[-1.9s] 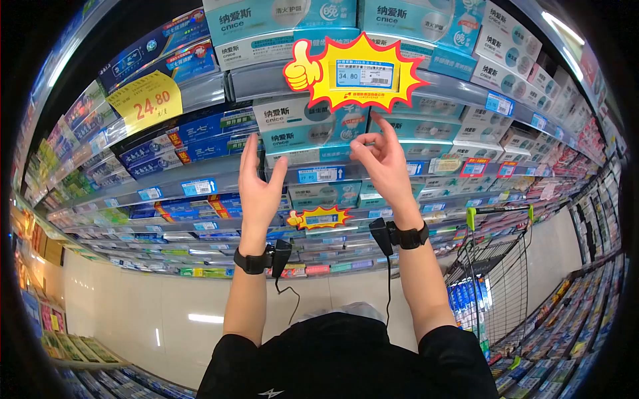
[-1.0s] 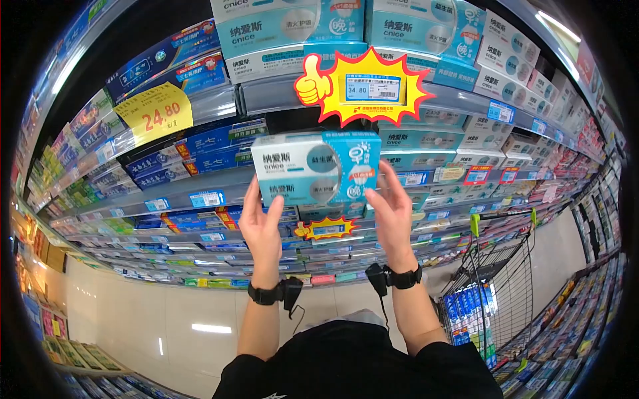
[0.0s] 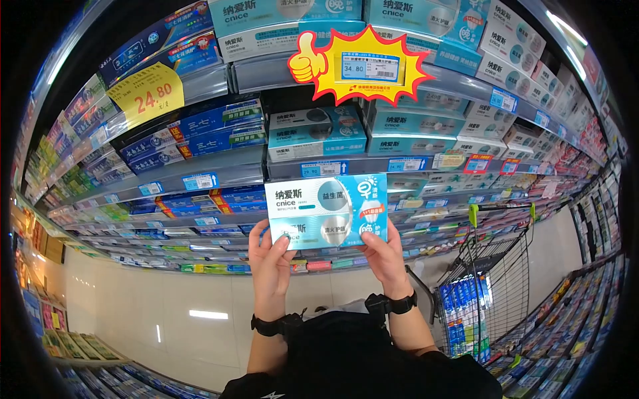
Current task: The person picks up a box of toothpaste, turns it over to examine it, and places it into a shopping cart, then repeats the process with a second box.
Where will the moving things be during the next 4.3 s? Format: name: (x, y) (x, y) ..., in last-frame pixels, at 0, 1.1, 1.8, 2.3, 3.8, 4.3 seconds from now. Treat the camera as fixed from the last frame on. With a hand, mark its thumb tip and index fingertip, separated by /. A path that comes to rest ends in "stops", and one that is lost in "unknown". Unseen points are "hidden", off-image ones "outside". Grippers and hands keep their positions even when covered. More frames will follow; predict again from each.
teal and white toothpaste twin pack: (326, 211) (354, 224) (384, 246) (357, 237) (364, 235) (365, 265)
left hand: (284, 238)/(270, 220) (343, 262)/(319, 212) (373, 273)/(362, 234) (366, 283)/(334, 241) (350, 267)/(330, 235) (373, 276)/(343, 238)
right hand: (364, 233)/(366, 209) (392, 241)/(362, 217) (380, 243)/(361, 228) (383, 235)/(374, 222) (397, 251)/(396, 220) (372, 242)/(355, 231)

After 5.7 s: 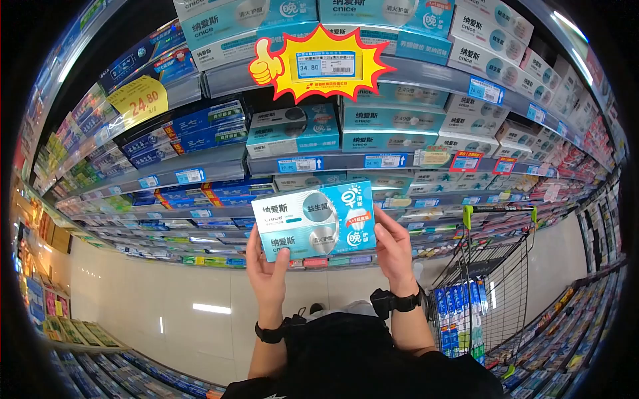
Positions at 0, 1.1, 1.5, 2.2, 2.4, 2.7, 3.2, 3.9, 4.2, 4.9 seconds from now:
teal and white toothpaste twin pack: (315, 220) (324, 230) (319, 227) (322, 227) (321, 224) (314, 223) (308, 232) (331, 233) (404, 250) (511, 310)
left hand: (285, 250)/(258, 225) (255, 248)/(258, 226) (246, 247)/(261, 227) (263, 238)/(269, 223) (275, 246)/(268, 223) (267, 252)/(249, 234) (262, 249)/(244, 235) (287, 234)/(286, 219) (366, 240)/(366, 232) (511, 297)/(507, 291)
right hand: (376, 227)/(372, 206) (372, 238)/(378, 203) (365, 235)/(371, 204) (370, 239)/(372, 209) (373, 234)/(376, 208) (371, 241)/(372, 214) (363, 243)/(364, 217) (382, 248)/(382, 226) (441, 261)/(438, 254) (517, 324)/(512, 324)

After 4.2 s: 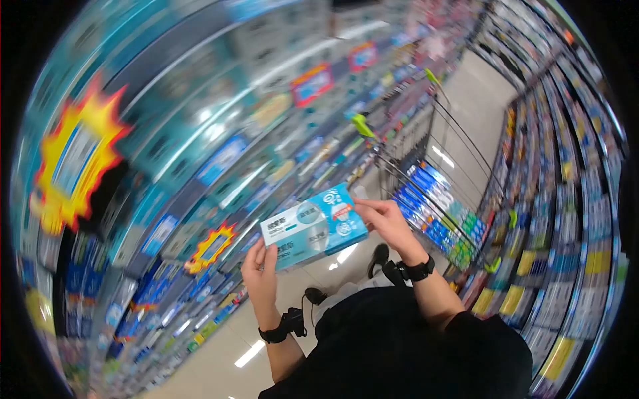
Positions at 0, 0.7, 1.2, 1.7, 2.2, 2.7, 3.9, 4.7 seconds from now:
teal and white toothpaste twin pack: (313, 227) (473, 176) (463, 199) (450, 216) (450, 210) stops
slim teal toothpaste box: (164, 104) (164, 104) (164, 104) (164, 104) (164, 104) (164, 104) (164, 104) (175, 92)
left hand: (271, 248)/(266, 237) (464, 166)/(456, 163) (452, 186)/(450, 186) (440, 208)/(440, 209) (456, 189)/(456, 191) (434, 171)/(438, 170) (223, 209)/(198, 200) (124, 155)/(120, 150)
right hand: (359, 209)/(351, 201) (489, 184)/(484, 185) (475, 207)/(474, 209) (460, 223)/(459, 224) (465, 228)/(466, 230) (471, 193)/(469, 193) (309, 112)/(291, 94) (245, 90)/(239, 59)

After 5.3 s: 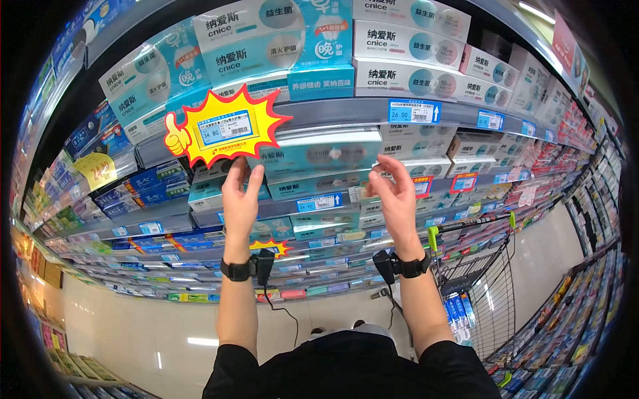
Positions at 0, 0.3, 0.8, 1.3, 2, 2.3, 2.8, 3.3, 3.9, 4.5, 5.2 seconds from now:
slim teal toothpaste box: (319, 153) (327, 196) (339, 235) (342, 239) (349, 250) (343, 255) (325, 249) (333, 247) (333, 247) (332, 246) (321, 239)
left hand: (262, 169)/(257, 161) (277, 214)/(264, 196) (295, 249)/(272, 227) (308, 260)/(275, 228) (322, 270)/(308, 235) (350, 274)/(333, 249) (337, 273)/(314, 243) (308, 268)/(268, 239) (301, 265)/(270, 240) (302, 255)/(313, 243) (297, 257)/(256, 240)
right hand: (370, 179)/(380, 155) (382, 206)/(392, 189) (393, 234)/(380, 213) (394, 234)/(380, 220) (408, 251)/(389, 225) (381, 261)/(370, 244) (377, 242)/(362, 237) (395, 236)/(378, 228) (399, 234)/(380, 229) (373, 258)/(357, 244) (374, 230)/(358, 227)

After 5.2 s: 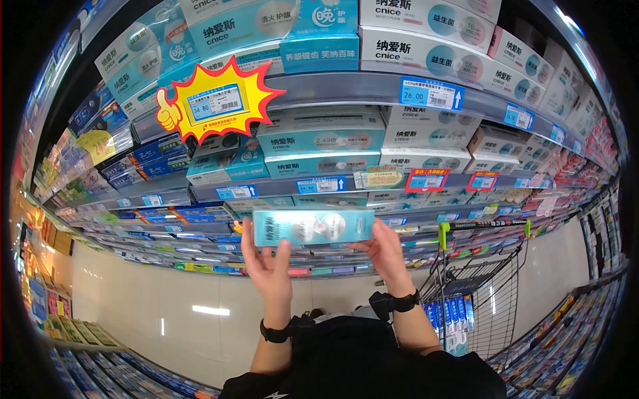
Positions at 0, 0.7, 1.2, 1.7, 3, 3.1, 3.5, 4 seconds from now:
slim teal toothpaste box: (313, 227) (346, 259) (337, 252) (325, 240) (331, 240) (331, 241) (322, 240) (300, 243)
left hand: (286, 244)/(245, 222) (333, 265)/(327, 230) (321, 267)/(319, 231) (286, 252)/(267, 223) (267, 244)/(282, 237) (266, 244)/(281, 237) (261, 242)/(272, 233) (254, 247)/(254, 229)
right hand: (376, 223)/(360, 217) (348, 243)/(342, 227) (356, 283)/(354, 243) (377, 265)/(383, 217) (400, 221)/(371, 232) (400, 222)/(372, 233) (388, 228)/(368, 234) (370, 246)/(371, 224)

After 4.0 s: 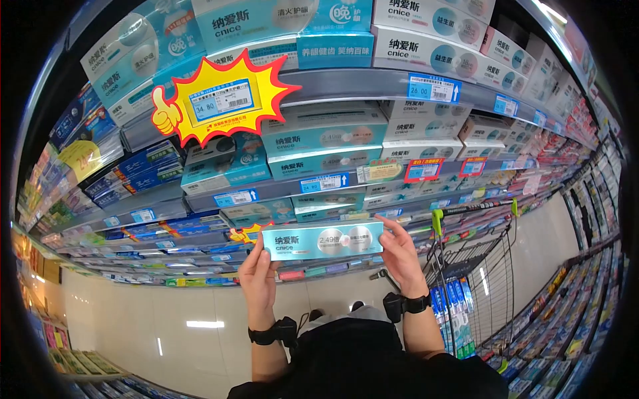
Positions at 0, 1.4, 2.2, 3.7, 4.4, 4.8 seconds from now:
slim teal toothpaste box: (323, 240) (511, 315) (473, 328) (485, 321) hidden hidden
left hand: (264, 253)/(261, 234) (499, 300)/(495, 296) (466, 315)/(461, 313) (413, 296)/(418, 284) (290, 246)/(280, 221) (289, 176)/(264, 149)
right hand: (382, 237)/(378, 216) (505, 332)/(501, 332) (464, 343)/(464, 344) (448, 293)/(445, 286) (379, 206)/(388, 178) (378, 169)/(385, 140)

